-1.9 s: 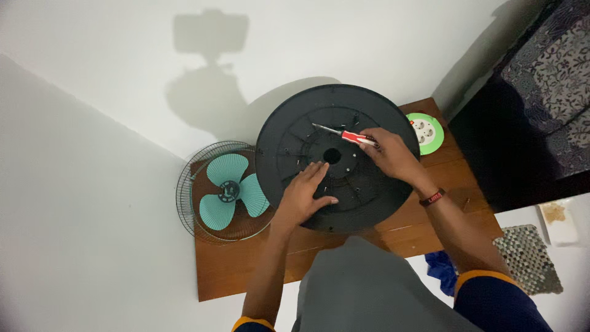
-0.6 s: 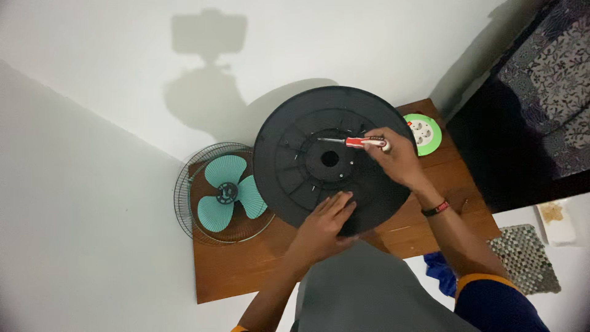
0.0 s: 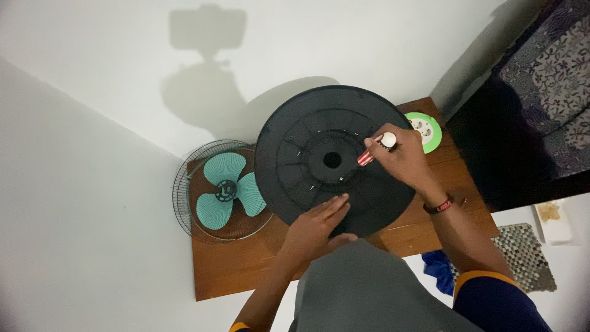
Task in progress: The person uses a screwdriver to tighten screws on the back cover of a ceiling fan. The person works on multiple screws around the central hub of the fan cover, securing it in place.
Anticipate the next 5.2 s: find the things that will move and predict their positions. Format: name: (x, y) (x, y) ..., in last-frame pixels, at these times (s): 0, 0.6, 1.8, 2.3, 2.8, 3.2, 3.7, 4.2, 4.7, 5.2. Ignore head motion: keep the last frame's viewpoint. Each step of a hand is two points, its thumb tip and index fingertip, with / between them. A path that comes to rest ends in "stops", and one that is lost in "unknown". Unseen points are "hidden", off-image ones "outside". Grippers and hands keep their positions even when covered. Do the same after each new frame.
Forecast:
red and white screwdriver: (368, 156) (364, 158) (349, 149) (348, 148) (346, 157) stops
left hand: (356, 242)/(346, 206) (348, 228)/(341, 205) (360, 247)/(344, 204) (357, 242)/(341, 203) (357, 239)/(342, 201) (350, 237)/(334, 200) (350, 245)/(334, 199) (354, 246)/(340, 199) stops
right hand: (367, 141)/(374, 143) (362, 144)/(369, 145) (335, 154)/(344, 139) (336, 154)/(342, 138) (337, 168)/(336, 154) (337, 160)/(335, 137) (338, 160)/(336, 131) (340, 153)/(327, 129) (339, 147)/(329, 134) (346, 147)/(338, 133)

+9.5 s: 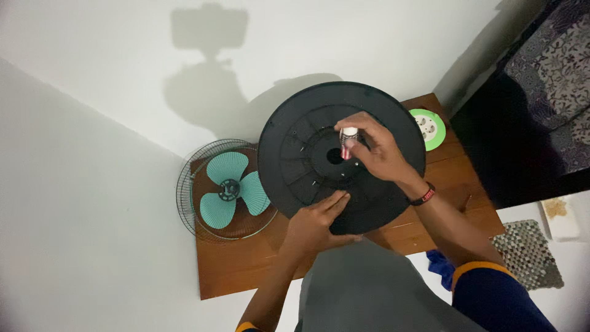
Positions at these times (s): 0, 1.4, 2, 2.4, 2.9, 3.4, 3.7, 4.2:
right hand: (348, 144)/(341, 127) (344, 140)/(337, 126) (338, 150)/(336, 131) (338, 151)/(337, 133) (340, 150)/(341, 132) (340, 148)/(339, 131) (346, 145)/(339, 128) (346, 144)/(338, 129)

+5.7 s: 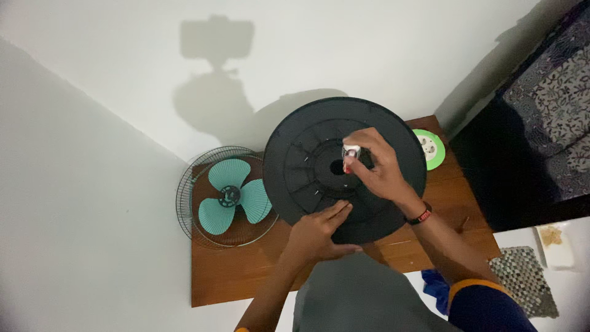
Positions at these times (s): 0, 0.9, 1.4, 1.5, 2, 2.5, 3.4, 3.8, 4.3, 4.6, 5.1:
red and white screwdriver: (349, 161) (356, 155) (359, 140) (359, 141) (353, 156) stops
right hand: (347, 158)/(345, 142) (354, 152)/(357, 128) (375, 135)/(385, 126) (376, 137)/(385, 131) (365, 165)/(365, 150) (365, 167)/(363, 151) (348, 187)/(345, 184) (350, 190)/(351, 187) (348, 193)/(348, 186) (343, 189)/(348, 184) (350, 186)/(347, 185)

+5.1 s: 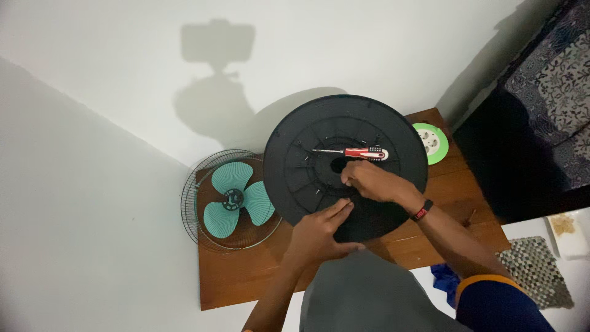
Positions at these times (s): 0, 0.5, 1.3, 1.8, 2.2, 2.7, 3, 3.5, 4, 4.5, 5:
small silver screw: hidden hidden hidden (349, 188) (352, 193) (326, 194) stops
left hand: (362, 252)/(349, 206) (364, 253)/(348, 207) (364, 252)/(351, 202) (364, 252)/(339, 185) (362, 249)/(334, 182) (362, 250)/(344, 196) (360, 250)/(343, 199) (356, 240)/(341, 201) (359, 240)/(342, 205) (370, 253)/(351, 211) (372, 259)/(366, 217)
right hand: (349, 183)/(347, 183) (349, 183)/(347, 182) (347, 185)/(344, 179) (354, 192)/(350, 186) (353, 191)/(353, 185) (366, 160)/(362, 145) (367, 162)/(361, 146) (368, 162)/(361, 146) (369, 166)/(363, 149) (364, 175)/(362, 156) (362, 178)/(360, 159)

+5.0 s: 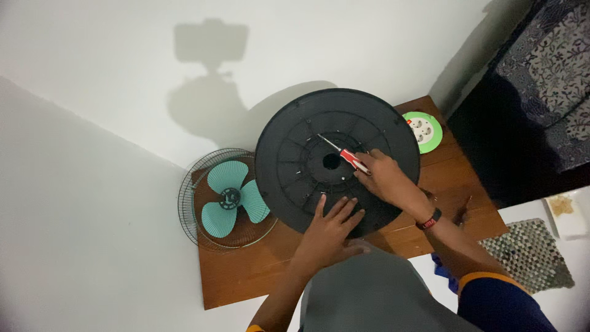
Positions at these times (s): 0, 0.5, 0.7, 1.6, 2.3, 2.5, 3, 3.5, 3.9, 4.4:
red and white screwdriver: (348, 157) (354, 146) (364, 144) (361, 157) (349, 159) (344, 154) stops
left hand: (368, 255)/(362, 212) (365, 250)/(359, 210) (362, 250)/(358, 210) (356, 254)/(356, 215) (355, 251)/(355, 214) (352, 251)/(355, 214) (353, 246)/(353, 211) stops
right hand: (356, 174)/(354, 155) (365, 154)/(369, 139) (372, 136)/(377, 130) (359, 141)/(367, 141) (343, 155)/(346, 137) (332, 160)/(338, 140) (333, 161)/(335, 142) (338, 164)/(330, 147) (331, 162)/(339, 147) (342, 162)/(334, 141)

